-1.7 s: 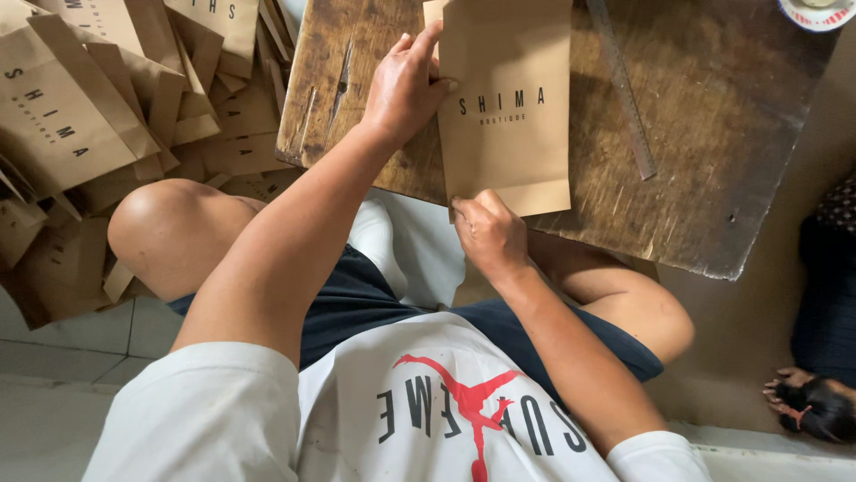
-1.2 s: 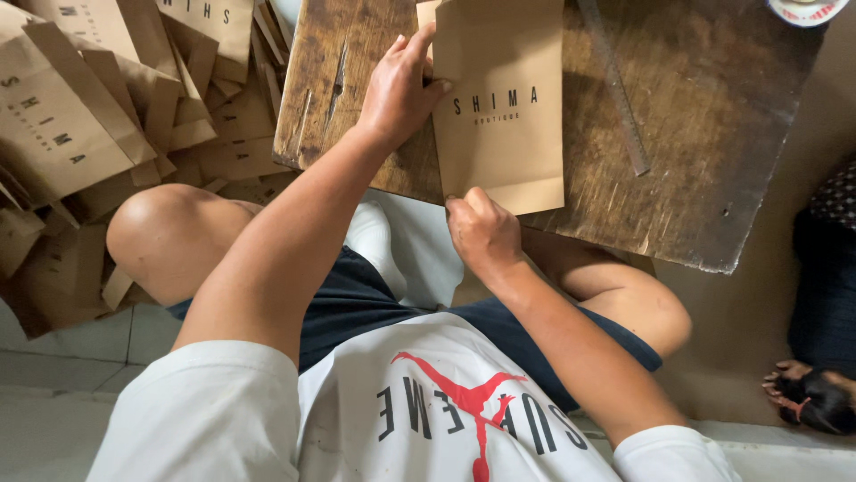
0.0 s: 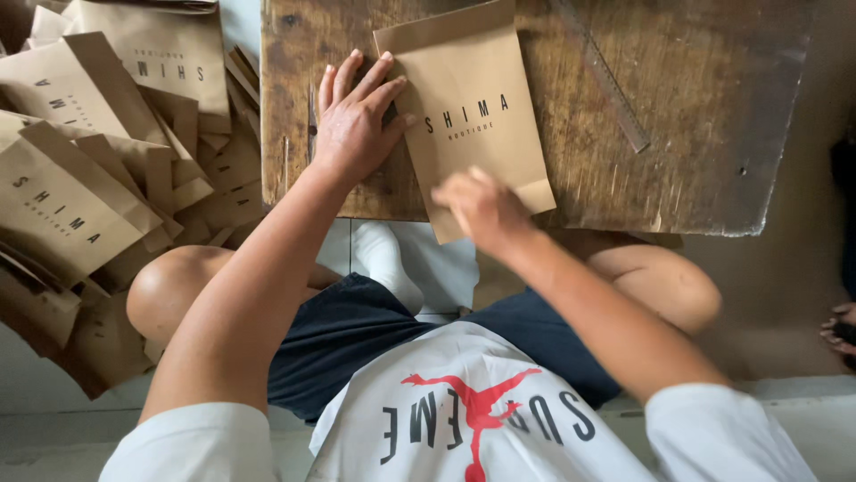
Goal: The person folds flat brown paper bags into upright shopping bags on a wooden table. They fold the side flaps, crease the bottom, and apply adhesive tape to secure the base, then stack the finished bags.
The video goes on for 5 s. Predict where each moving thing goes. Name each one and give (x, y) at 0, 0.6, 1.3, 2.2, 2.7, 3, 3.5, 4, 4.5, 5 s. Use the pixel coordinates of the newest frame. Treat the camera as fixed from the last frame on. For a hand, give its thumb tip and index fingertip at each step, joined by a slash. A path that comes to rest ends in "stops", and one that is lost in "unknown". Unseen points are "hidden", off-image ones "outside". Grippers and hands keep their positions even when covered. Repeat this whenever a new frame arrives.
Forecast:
brown SHIMA paper bag: (464, 118) (452, 137) (446, 133) (446, 135) (439, 122) (424, 143) (414, 154) (402, 149) stops
small white creasing tool: hidden hidden hidden hidden hidden (565, 221) (528, 166) (492, 207) (502, 192) (505, 93)
left hand: (412, 121)/(401, 82) (428, 198)/(444, 109) (439, 194)/(451, 114) (467, 186)/(480, 130) (461, 170)/(469, 113) (445, 183)/(434, 119) (460, 177)/(451, 127) (479, 187)/(481, 121) (474, 192)/(484, 129) (471, 193)/(480, 130)
right hand: (451, 195)/(436, 197) (492, 149)/(486, 143) (493, 183)/(483, 191) (510, 207)/(491, 212) (510, 222)/(493, 223) (553, 220)/(561, 214) (517, 170)/(513, 143) (466, 214)/(494, 167) (495, 194)/(502, 184) (489, 90)/(496, 83)

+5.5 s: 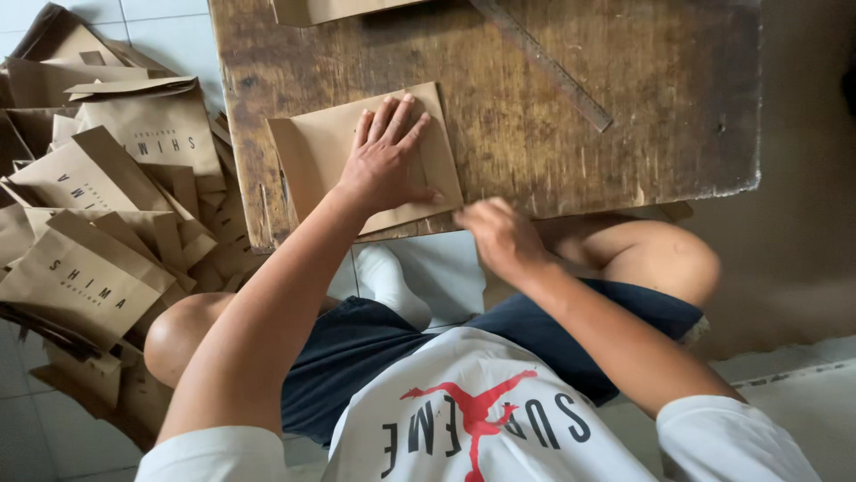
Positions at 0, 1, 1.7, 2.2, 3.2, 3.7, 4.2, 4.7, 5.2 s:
brown SHIMA paper bag: (365, 161) (365, 163) (364, 180) (367, 182) (358, 175) (358, 174) (305, 179) (100, 249) (100, 249)
brown SHIMA paper bag: (341, 8) (341, 8) (341, 8) (341, 8) (341, 8) (341, 8) (341, 8) (341, 8) outside
small white creasing tool: (458, 108) (456, 117) (449, 205) (460, 177) (455, 220) (453, 241) (393, 202) (311, 138) (383, 91)
left hand: (435, 205)/(427, 120) (412, 208)/(389, 147) (412, 180)/(410, 153) (425, 199)/(419, 145) (424, 218)/(411, 130) (423, 223)/(418, 173) (342, 247)/(353, 239) (212, 253)/(195, 238) (364, 44)/(368, 1)
right hand: (470, 221)/(458, 225) (450, 122)/(450, 115) (437, 209)/(438, 175) (448, 183)/(453, 169) (452, 217)/(438, 213) (451, 241)/(444, 237) (368, 214)/(380, 185) (295, 147)/(290, 135) (449, 16)/outside

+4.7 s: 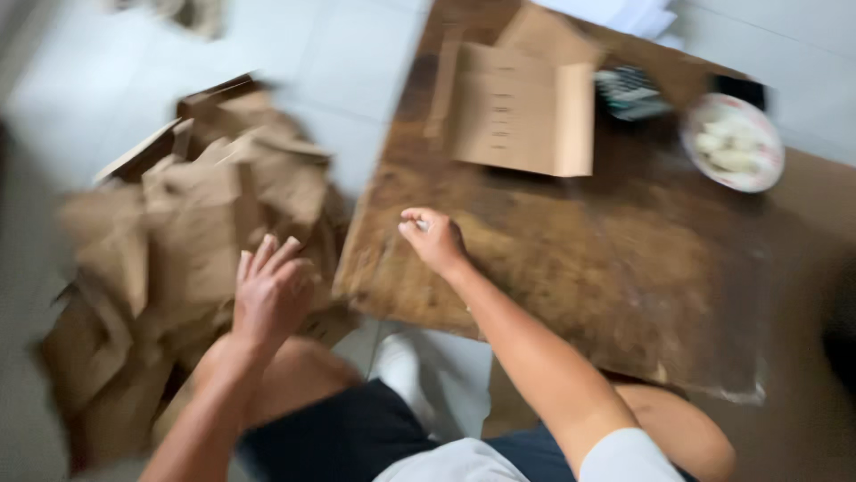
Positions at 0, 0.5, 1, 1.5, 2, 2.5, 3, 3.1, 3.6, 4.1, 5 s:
brown SHIMA paper bag: (515, 114) (520, 117) (530, 99) (492, 275) (473, 271) (475, 269) (479, 267) (476, 269) (478, 268) (497, 265) (474, 277)
small white creasing tool: (419, 225) (487, 213) (556, 201) (569, 295) (532, 323) (530, 326) (539, 302) (542, 277) hidden hidden (548, 293)
left hand: (313, 283)/(309, 266) (481, 177)/(496, 153) (477, 154)/(479, 148) (460, 326)/(465, 307) (519, 294)/(526, 256) (521, 318)/(534, 269) (520, 316)/(526, 265) (515, 316)/(526, 268) (509, 332)/(526, 257) (508, 331)/(499, 325) (487, 297)/(490, 281)
right hand: (404, 227)/(403, 217) (548, 182)/(544, 166) (547, 191)/(548, 184) (552, 296)/(551, 275) (515, 321)/(534, 290) (513, 326)/(530, 293) (531, 303)/(530, 301) (528, 277)/(528, 278) (533, 309)/(537, 330) (512, 317)/(510, 318) (539, 297)/(536, 272)

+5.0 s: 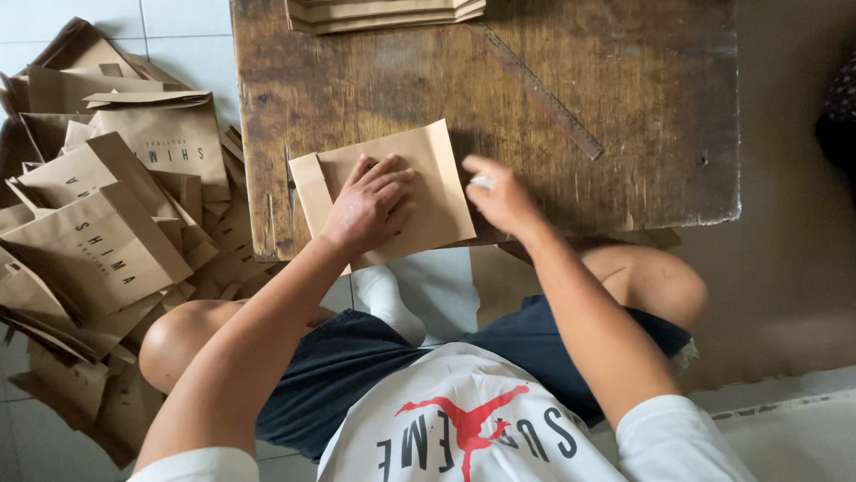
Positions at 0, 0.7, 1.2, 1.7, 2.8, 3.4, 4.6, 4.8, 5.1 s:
brown SHIMA paper bag: (384, 194) (375, 199) (375, 202) (368, 188) (142, 242) (98, 253) stops
brown SHIMA paper bag: (385, 4) (385, 4) (385, 4) (385, 4) (385, 4) outside (405, 51) (398, 169) (383, 174)
small white creasing tool: (481, 182) (450, 214) (453, 189) hidden (268, 210) hidden (507, 147) (504, 188) (492, 197)
left hand: (415, 208)/(412, 190) (428, 208)/(419, 170) (429, 209)/(417, 172) (428, 209)/(412, 150) (215, 295)/(167, 249) (362, 97)/(363, 68) (383, 115)/(376, 104) (402, 247)/(392, 228) (426, 186)/(439, 151)
right hand: (473, 190)/(464, 163) (443, 218)/(442, 185) (445, 192)/(447, 187) (430, 145)/(424, 153) (241, 226)/(249, 201) (409, 21)/outside (502, 117)/(502, 114) (490, 164)/(488, 156) (460, 188)/(455, 175)

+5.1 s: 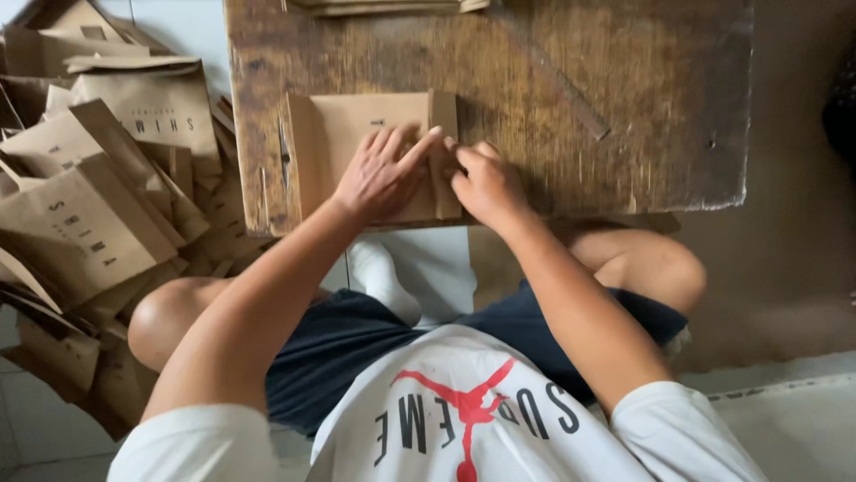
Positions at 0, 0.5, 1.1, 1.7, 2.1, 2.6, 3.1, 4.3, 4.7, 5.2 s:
brown SHIMA paper bag: (374, 157) (376, 161) (378, 167) (375, 160) (370, 147) (389, 149) (368, 165) (367, 174) stops
small white creasing tool: (489, 183) (467, 198) (477, 154) (469, 164) (452, 100) (472, 190) (434, 150) (444, 203) (458, 149) (461, 157)
left hand: (421, 171)/(435, 133) (445, 192)/(443, 132) (442, 203)/(442, 143) (431, 216)/(441, 134) (428, 195)/(433, 116) (435, 236)/(439, 213) (411, 190)/(383, 138) (431, 198)/(425, 145) (430, 200)/(427, 142) (426, 208)/(427, 140)
right hand: (456, 173)/(452, 160) (444, 214)/(461, 167) (459, 157)/(462, 131) (457, 166)/(459, 161) (456, 100)/(446, 100) (472, 193)/(470, 187) (433, 153)/(439, 156) (436, 210)/(440, 173) (449, 148)/(449, 120) (455, 164)/(460, 157)

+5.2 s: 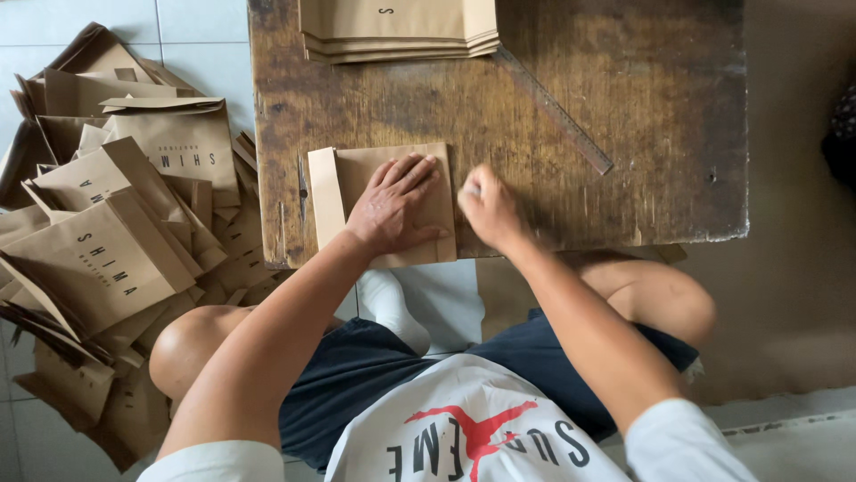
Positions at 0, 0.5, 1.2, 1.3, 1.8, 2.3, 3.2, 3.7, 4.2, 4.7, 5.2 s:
brown SHIMA paper bag: (383, 206) (379, 200) (379, 190) (380, 206) (239, 211) (111, 249) stops
brown SHIMA paper bag: (397, 15) (397, 15) (397, 15) (397, 15) (397, 15) (397, 15) outside (423, 151) (404, 165) (419, 169) (420, 171)
small white creasing tool: (471, 189) (438, 123) (482, 246) (478, 239) (330, 219) (396, 127) hidden hidden (531, 184) (487, 213) (491, 219)
left hand: (438, 238)/(439, 174) (438, 227)/(436, 159) (415, 249)/(448, 197) (418, 276)/(441, 235) (299, 261)/(299, 236) (320, 214)/(313, 195) (370, 37)/(371, 39) (392, 222)/(394, 211) (412, 167)/(410, 150) (440, 222)/(427, 178) (405, 216)/(390, 168)
right hand: (465, 196)/(469, 189) (429, 127)/(434, 128) (472, 248)/(475, 243) (471, 241)/(478, 241) (298, 226)/(305, 198) (377, 131)/(375, 118) (447, 64)/(454, 15) (523, 154)/(510, 174) (507, 179)/(505, 172) (475, 214)/(471, 196) (477, 218)/(473, 202)

